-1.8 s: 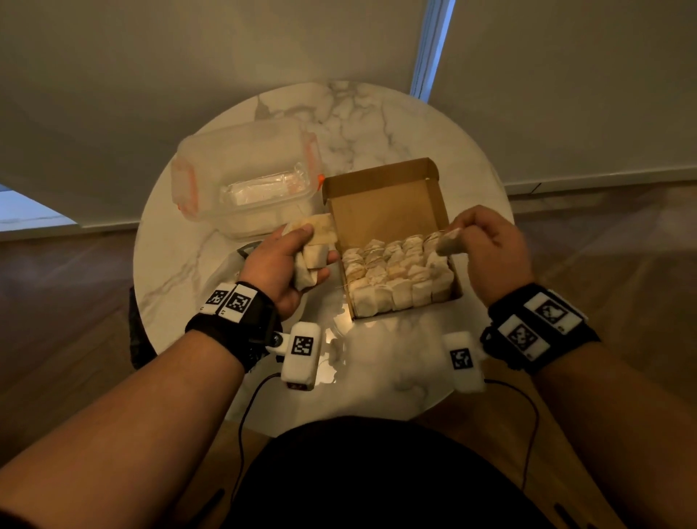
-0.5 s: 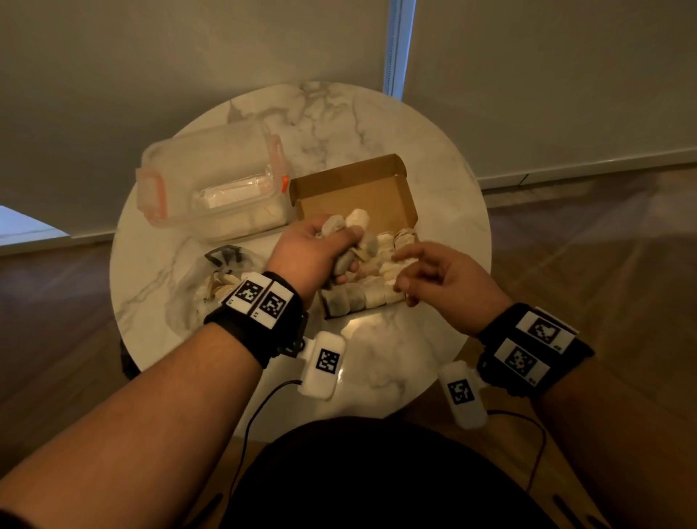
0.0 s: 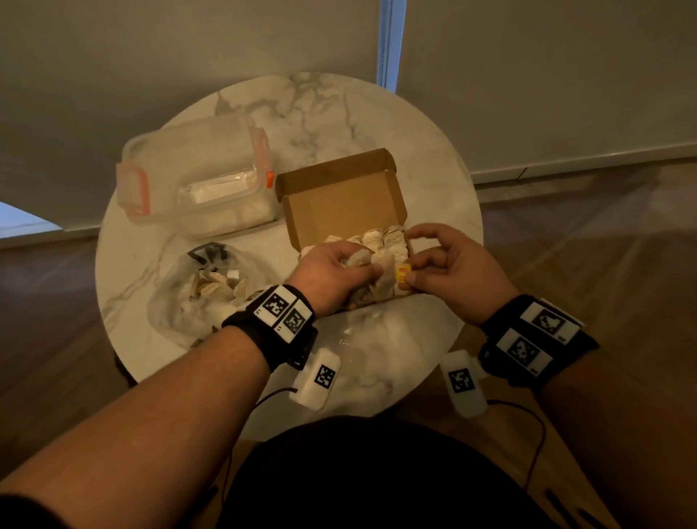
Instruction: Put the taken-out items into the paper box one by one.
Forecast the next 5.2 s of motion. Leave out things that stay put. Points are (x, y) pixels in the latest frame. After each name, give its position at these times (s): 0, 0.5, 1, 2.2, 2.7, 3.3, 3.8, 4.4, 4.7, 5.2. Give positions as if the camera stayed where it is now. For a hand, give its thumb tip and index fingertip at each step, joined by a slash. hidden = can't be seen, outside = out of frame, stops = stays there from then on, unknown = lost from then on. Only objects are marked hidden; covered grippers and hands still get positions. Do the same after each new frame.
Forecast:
bunch of tea bags: (362, 267) (350, 282) (328, 300) (356, 277) (331, 304) (333, 305) (339, 317) (313, 313) (314, 309) (307, 300)
left hand: (379, 265)/(374, 273) (366, 273)/(362, 278) (345, 296)/(344, 284) (375, 288)/(371, 275) (345, 309)/(341, 299) (338, 302)/(342, 295) (355, 309)/(349, 301) (318, 323)/(322, 302) (319, 318)/(319, 299) (308, 276)/(325, 265)
right hand: (406, 278)/(405, 238) (413, 276)/(413, 272) (405, 274)/(409, 276) (378, 286)/(382, 263) (386, 281)/(392, 279) (384, 295)/(383, 295) (367, 271)/(372, 266) (363, 279)/(365, 268) (362, 308)/(357, 306) (323, 307)/(328, 289)

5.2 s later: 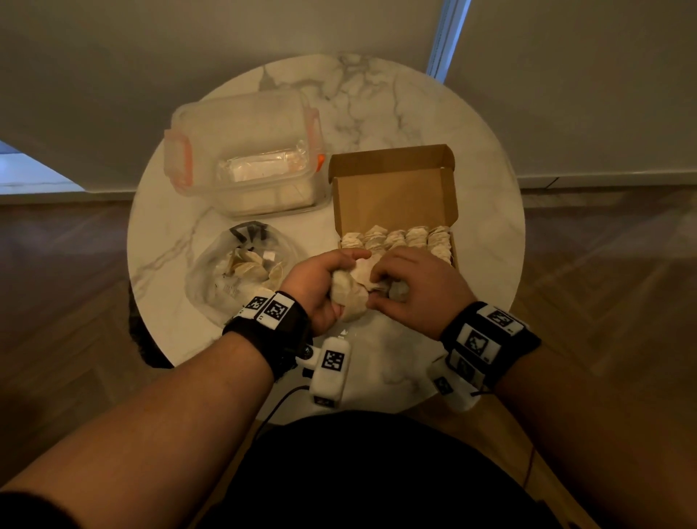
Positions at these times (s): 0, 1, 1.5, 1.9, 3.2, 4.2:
bunch of tea bags: (348, 290) (320, 292) (332, 289) (319, 270) (306, 282) (324, 291)
white tea bag: hidden hidden hidden (359, 269) (351, 286) (350, 281)
left hand: (352, 267)/(370, 256) (323, 294)/(324, 278) (344, 296)/(340, 281) (336, 269)/(339, 260) (307, 296)/(310, 273) (323, 303)/(328, 285)
right hand: (367, 300)/(374, 282) (389, 290)/(390, 287) (375, 292)/(373, 289) (344, 277)/(337, 239) (358, 283)/(352, 274) (379, 327)/(377, 315)

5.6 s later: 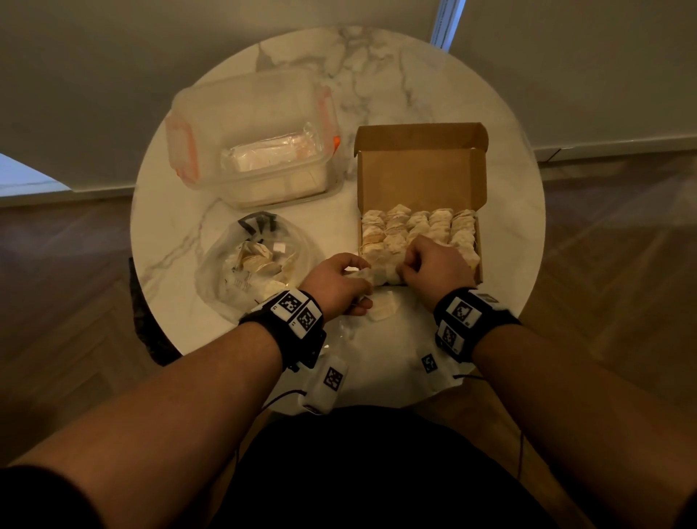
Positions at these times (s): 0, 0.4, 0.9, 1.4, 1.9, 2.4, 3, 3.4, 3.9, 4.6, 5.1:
bunch of tea bags: (362, 276) (366, 277) (348, 283) (370, 270) (381, 269) (381, 268) hidden hidden hidden hidden hidden
white tea bag: (382, 305) (382, 305) (379, 305) (406, 286) (414, 262) (415, 260) hidden hidden hidden hidden hidden
white tea bag: hidden hidden hidden hidden hidden hidden (445, 241) (439, 265) (442, 263) hidden hidden
white tea bag: hidden hidden hidden hidden hidden hidden (414, 267) (398, 277) (402, 276) (466, 253) (463, 265)
left hand: (366, 291)/(369, 273) (365, 288)/(364, 274) (355, 290)/(357, 282) (380, 292)/(380, 274) (387, 291)/(392, 273) (384, 285)/(383, 267) (422, 280)/(415, 261) (397, 282)/(396, 274) (406, 270)/(407, 265) (455, 260)/(447, 258) (412, 280)/(430, 277)
right hand: (403, 264)/(409, 263) (396, 279)/(393, 277) (391, 302)/(402, 299) (418, 279)/(419, 275) (424, 250)/(425, 245) (418, 278)/(411, 269) (461, 240)/(465, 238) (452, 260)/(451, 261) (446, 271)/(437, 272) (482, 242)/(485, 239) (472, 256)/(473, 252)

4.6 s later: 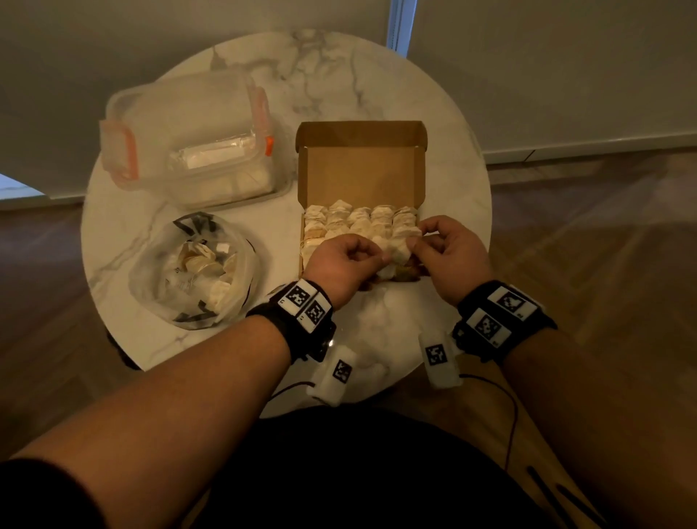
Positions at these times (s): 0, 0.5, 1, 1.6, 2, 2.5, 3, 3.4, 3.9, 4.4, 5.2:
white tea bag: (396, 251) (404, 264) (405, 260) hidden hidden hidden hidden hidden hidden hidden hidden
clear plastic bag: (196, 268) (196, 268) (196, 268) (210, 275) (215, 283) (205, 285) (180, 263) stops
bunch of tea bags: hidden hidden hidden hidden hidden (206, 279) (134, 267) (193, 259) (286, 209) (282, 206) (229, 222)
white tea bag: hidden hidden hidden hidden hidden hidden hidden hidden hidden (306, 220) (306, 258)
left hand: (386, 258)/(379, 256) (353, 279)/(373, 275) (356, 280)/(373, 274) (176, 239)/(181, 247) (179, 287)/(189, 283) (177, 277)/(182, 279) (110, 199)/(134, 202) (179, 251)/(242, 247) (289, 223)/(304, 199) (299, 233)/(300, 207) (242, 244)/(240, 228)
right hand: (412, 240)/(414, 236) (411, 254)/(414, 251) (401, 275)/(405, 281) (230, 288)/(223, 277) (195, 305)/(210, 248) (208, 284)/(202, 281) (142, 272)/(132, 260) (191, 266)/(173, 254) (274, 252)/(295, 261) (308, 232)/(319, 226) (317, 264)/(322, 261)

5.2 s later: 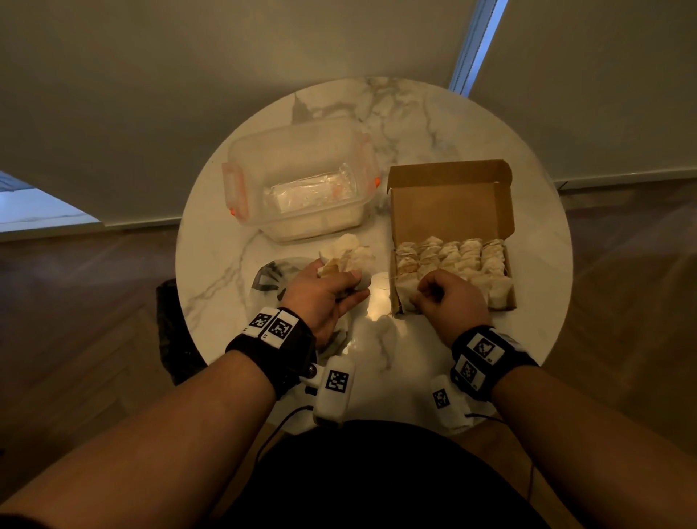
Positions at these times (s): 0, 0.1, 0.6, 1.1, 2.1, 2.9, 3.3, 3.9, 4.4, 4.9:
bunch of tea bags: (344, 257) (347, 260) (365, 269) (374, 272) (380, 274) (397, 274) (403, 271) (404, 282) (438, 262) (451, 264)
white tea bag: hidden hidden hidden hidden (442, 278) (430, 290) (435, 299) (435, 299) hidden hidden
white tea bag: hidden hidden hidden hidden hidden hidden (462, 278) (455, 293) hidden hidden
tan tea bag: hidden hidden hidden hidden hidden hidden hidden hidden (459, 277) (473, 285)
left hand: (357, 278)/(352, 262) (361, 281)/(355, 267) (378, 289)/(372, 275) (383, 291)/(381, 274) (381, 274)/(388, 276) (399, 281)/(401, 273) (405, 276)/(409, 271) (402, 284)/(406, 280) (457, 279)/(449, 271) (465, 275)/(458, 273)
right hand: (415, 296)/(420, 293) (412, 295)/(417, 295) (408, 301)/(413, 296) (417, 295)/(413, 276) (450, 292)/(455, 283) (436, 280)/(436, 277) (471, 286)/(476, 278) (456, 297)/(454, 293) (461, 283)/(480, 277) (483, 288)/(489, 281)

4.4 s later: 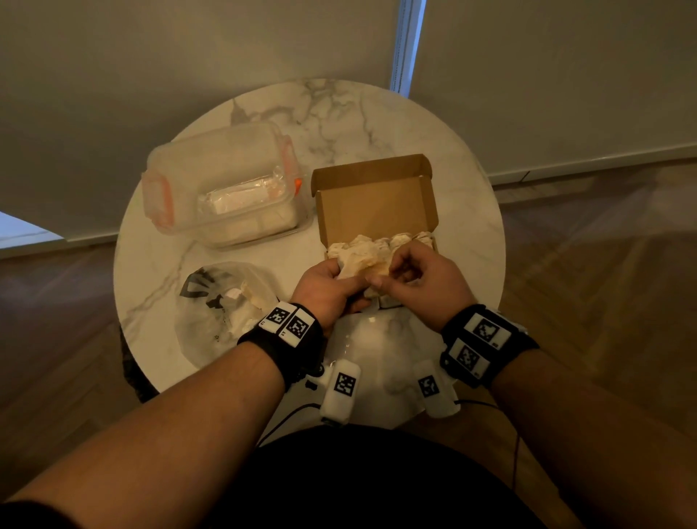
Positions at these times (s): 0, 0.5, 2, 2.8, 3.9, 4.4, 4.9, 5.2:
bunch of tea bags: (357, 259) (368, 260) (369, 267) (364, 278) hidden hidden hidden hidden
tan tea bag: (376, 272) (392, 279) (409, 290) (409, 290) (409, 290) (409, 290) hidden hidden
white tea bag: hidden hidden (433, 263) (428, 280) hidden hidden hidden hidden
white tea bag: hidden hidden hidden hidden (442, 270) (429, 283) (429, 285) hidden
white tea bag: hidden hidden hidden hidden (374, 306) (371, 305) (393, 299) (411, 281)
left hand: (375, 274)/(371, 266) (380, 270)/(378, 268) (366, 267)/(376, 269) (364, 278)/(371, 282) (377, 306)/(378, 307) (375, 305)/(376, 307) (387, 299)/(387, 298) (402, 279)/(400, 276)
right hand: (374, 277)/(394, 271) (403, 282)/(407, 274) (442, 273)/(444, 265) (433, 292)/(429, 290) (444, 270)/(444, 255) (430, 299)/(429, 295) (423, 291)/(429, 284) (419, 296)/(423, 285)

